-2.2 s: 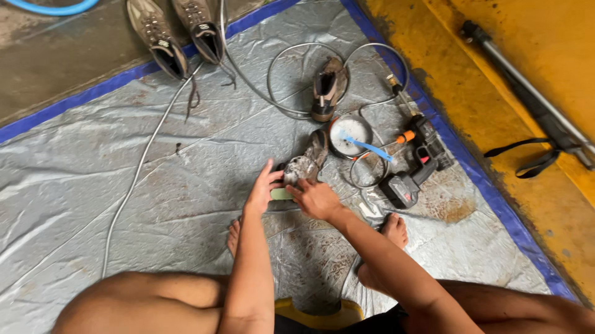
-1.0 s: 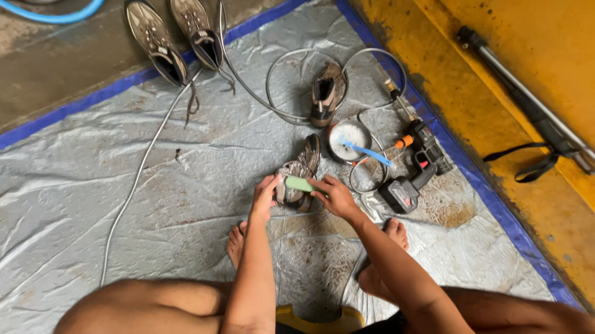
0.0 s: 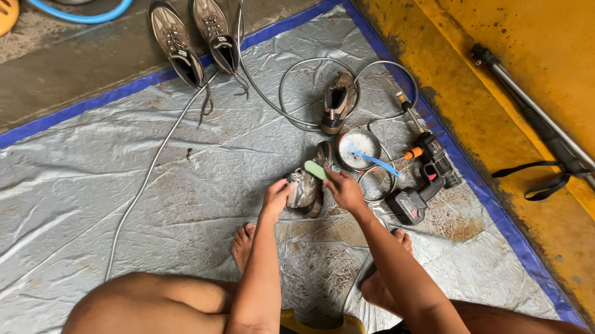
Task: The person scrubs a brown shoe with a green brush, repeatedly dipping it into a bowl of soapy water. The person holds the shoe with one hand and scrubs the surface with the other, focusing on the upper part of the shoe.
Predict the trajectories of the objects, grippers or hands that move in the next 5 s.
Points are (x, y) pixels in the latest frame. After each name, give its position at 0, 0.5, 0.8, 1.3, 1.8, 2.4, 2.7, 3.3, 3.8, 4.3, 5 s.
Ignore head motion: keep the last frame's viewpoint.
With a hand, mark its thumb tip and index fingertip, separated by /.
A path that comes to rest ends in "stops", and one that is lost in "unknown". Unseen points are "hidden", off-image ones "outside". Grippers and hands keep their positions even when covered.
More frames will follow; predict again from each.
soapy brown shoe: (308, 184) (310, 185) (309, 179) (314, 170) (312, 166) (307, 174) (305, 172) (308, 170) (310, 157) (308, 159) (316, 162)
green scrub brush: (318, 172) (313, 172) (356, 155) (355, 158) (310, 169) (318, 174) (311, 191) (316, 194) (318, 175) (335, 151) (328, 138)
left hand: (292, 184)/(290, 179) (296, 184)/(294, 180) (296, 187)/(292, 182) (304, 184)/(299, 180) (305, 182)/(289, 175) (291, 183)/(285, 183) (288, 183)/(284, 182) (296, 183)/(289, 183) (299, 164)/(300, 168) (297, 157)/(300, 164) (327, 169)/(300, 144)
right hand: (323, 184)/(323, 172) (320, 183)/(317, 172) (354, 165)/(361, 157) (352, 166)/(355, 162) (320, 178)/(316, 165) (325, 186)/(324, 169) (320, 201)/(315, 187) (323, 205)/(320, 189) (327, 189)/(324, 172) (337, 165)/(341, 151) (330, 152)/(334, 134)

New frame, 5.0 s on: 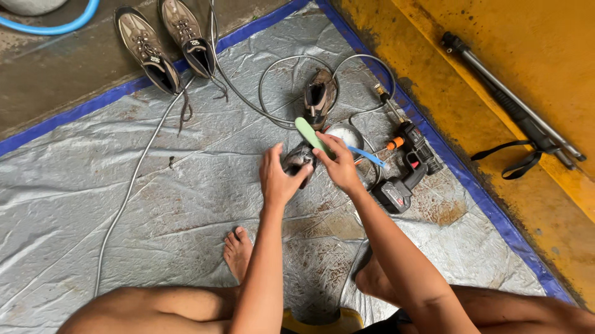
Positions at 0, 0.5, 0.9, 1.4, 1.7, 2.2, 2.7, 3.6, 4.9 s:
green scrub brush: (311, 135) (306, 156) (311, 148) (314, 144) (309, 150) (314, 146) (325, 144) (306, 150) (307, 158)
left hand: (311, 167)/(283, 144) (317, 171)/(291, 142) (315, 171)/(290, 142) (315, 171)/(290, 143) (317, 173)/(297, 145) (317, 178)/(302, 149) (302, 174)/(296, 145) (291, 166)/(281, 133) (286, 166)/(279, 133)
right hand: (313, 150)/(316, 132) (317, 166)/(315, 153) (319, 161)/(318, 145) (324, 158)/(322, 142) (318, 162)/(316, 149) (321, 160)/(320, 145) (327, 155)/(330, 144) (309, 162)/(312, 152) (313, 172)/(315, 160)

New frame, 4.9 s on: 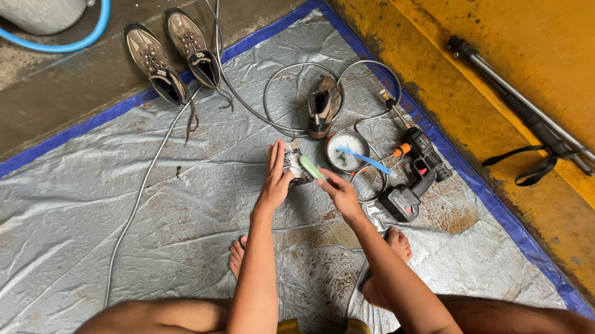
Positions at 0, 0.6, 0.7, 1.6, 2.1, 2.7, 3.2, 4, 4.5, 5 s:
soapy brown shoe: (295, 164) (299, 164) (299, 163) (298, 168) (297, 169) (298, 165) (298, 171) (291, 175) (295, 185) (294, 178)
green scrub brush: (311, 168) (311, 162) (314, 163) (304, 168) (306, 164) (306, 166) (301, 155) (316, 167) (321, 182) (313, 202)
left hand: (291, 176)/(283, 143) (298, 175)/(290, 142) (297, 174)/(290, 143) (305, 194)/(294, 148) (306, 192)/(291, 146) (308, 193)/(287, 143) (307, 197)/(279, 142) (298, 204)/(276, 152) (298, 187)/(284, 175) (297, 194)/(272, 187)
right hand: (317, 181)/(320, 170) (315, 173)/(319, 161) (317, 173)/(320, 163) (313, 176)/(308, 159) (316, 175)/(312, 159) (314, 171)/(307, 156) (306, 162)/(301, 148) (315, 180)/(317, 166) (324, 190)/(327, 185) (319, 211)/(317, 195)

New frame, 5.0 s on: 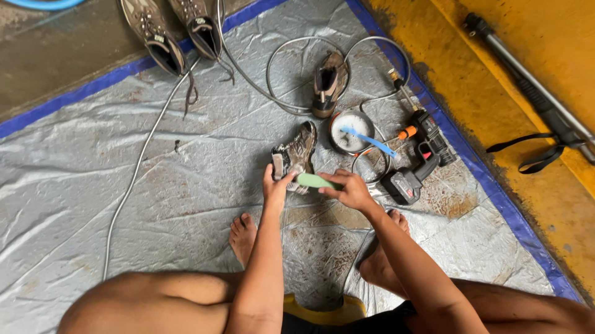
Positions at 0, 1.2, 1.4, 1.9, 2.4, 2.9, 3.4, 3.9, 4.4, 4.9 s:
green scrub brush: (314, 181) (309, 190) (313, 180) (311, 179) (309, 180) (307, 190) (304, 189) (305, 184) (307, 193) (299, 191)
left hand: (297, 172)/(273, 165) (297, 178)/(274, 169) (295, 179)/(273, 172) (298, 187)/(278, 182) (296, 198)/(276, 184) (299, 198)/(276, 186) (296, 197)/(273, 186) (295, 196)/(274, 187) (279, 180)/(279, 191) (274, 179)/(278, 188)
right hand: (321, 190)/(319, 174) (317, 197)/(313, 184) (320, 189)/(316, 175) (317, 188)/(316, 174) (315, 189)/(312, 177) (315, 197)/(310, 184) (312, 196)/(308, 184) (314, 193)/(310, 181) (316, 202)/(313, 191) (307, 200)/(307, 192)

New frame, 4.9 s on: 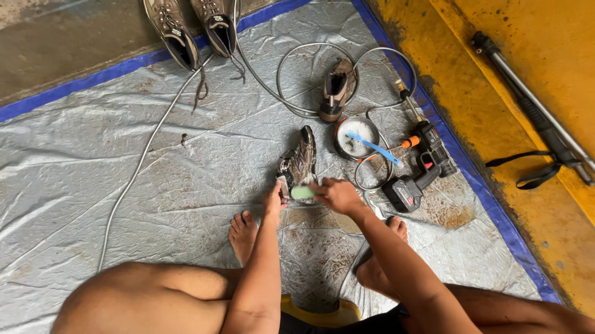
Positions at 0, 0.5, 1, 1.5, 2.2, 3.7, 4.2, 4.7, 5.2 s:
green scrub brush: (305, 192) (297, 177) (283, 175) (287, 167) (300, 162) (315, 178) (321, 171) (313, 170) (320, 171)
left hand: (280, 179)/(282, 189) (276, 174)/(278, 177) (247, 181)/(276, 176) (241, 183)/(277, 173) (281, 178)/(277, 174) (296, 181)/(282, 176) (321, 195)/(295, 170) (316, 190)/(300, 167) (317, 186)/(299, 151)
right hand: (313, 201)/(312, 194) (304, 187)/(302, 173) (290, 183)/(287, 170) (293, 178)/(290, 164) (306, 172)/(302, 158) (327, 185)/(318, 173) (327, 181)/(325, 169) (320, 182)/(319, 167) (322, 187)/(324, 170)

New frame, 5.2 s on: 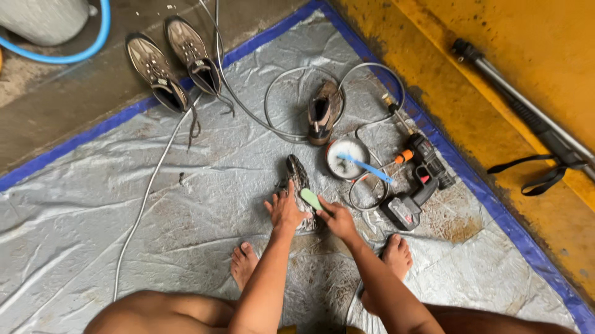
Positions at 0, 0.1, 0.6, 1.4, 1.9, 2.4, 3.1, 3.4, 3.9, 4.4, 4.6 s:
soapy brown shoe: (296, 191) (296, 193) (298, 193) (295, 193) (296, 189) (296, 194) (296, 194) (295, 196) (298, 194) (307, 201) (304, 197)
green scrub brush: (312, 199) (311, 202) (307, 203) (304, 206) (306, 205) (308, 203) (305, 196) (299, 177) (302, 178) (306, 173) (313, 177)
left hand: (311, 216)/(290, 181) (310, 216)/(290, 183) (310, 218)/(289, 186) (309, 218)/(289, 185) (313, 216)/(291, 182) (314, 217)/(289, 183) (311, 217)/(291, 186) (313, 218)/(288, 193) (317, 218)/(282, 199) (299, 199)/(291, 191) (301, 193)/(294, 184)
right hand: (316, 215)/(317, 198) (316, 214)/(317, 200) (313, 220)/(312, 205) (310, 213)/(310, 199) (308, 213)/(308, 196) (312, 213)/(315, 196) (315, 207)/(309, 186) (310, 189)/(303, 172) (311, 185)/(305, 171) (314, 185)/(313, 170) (317, 191)/(318, 176)

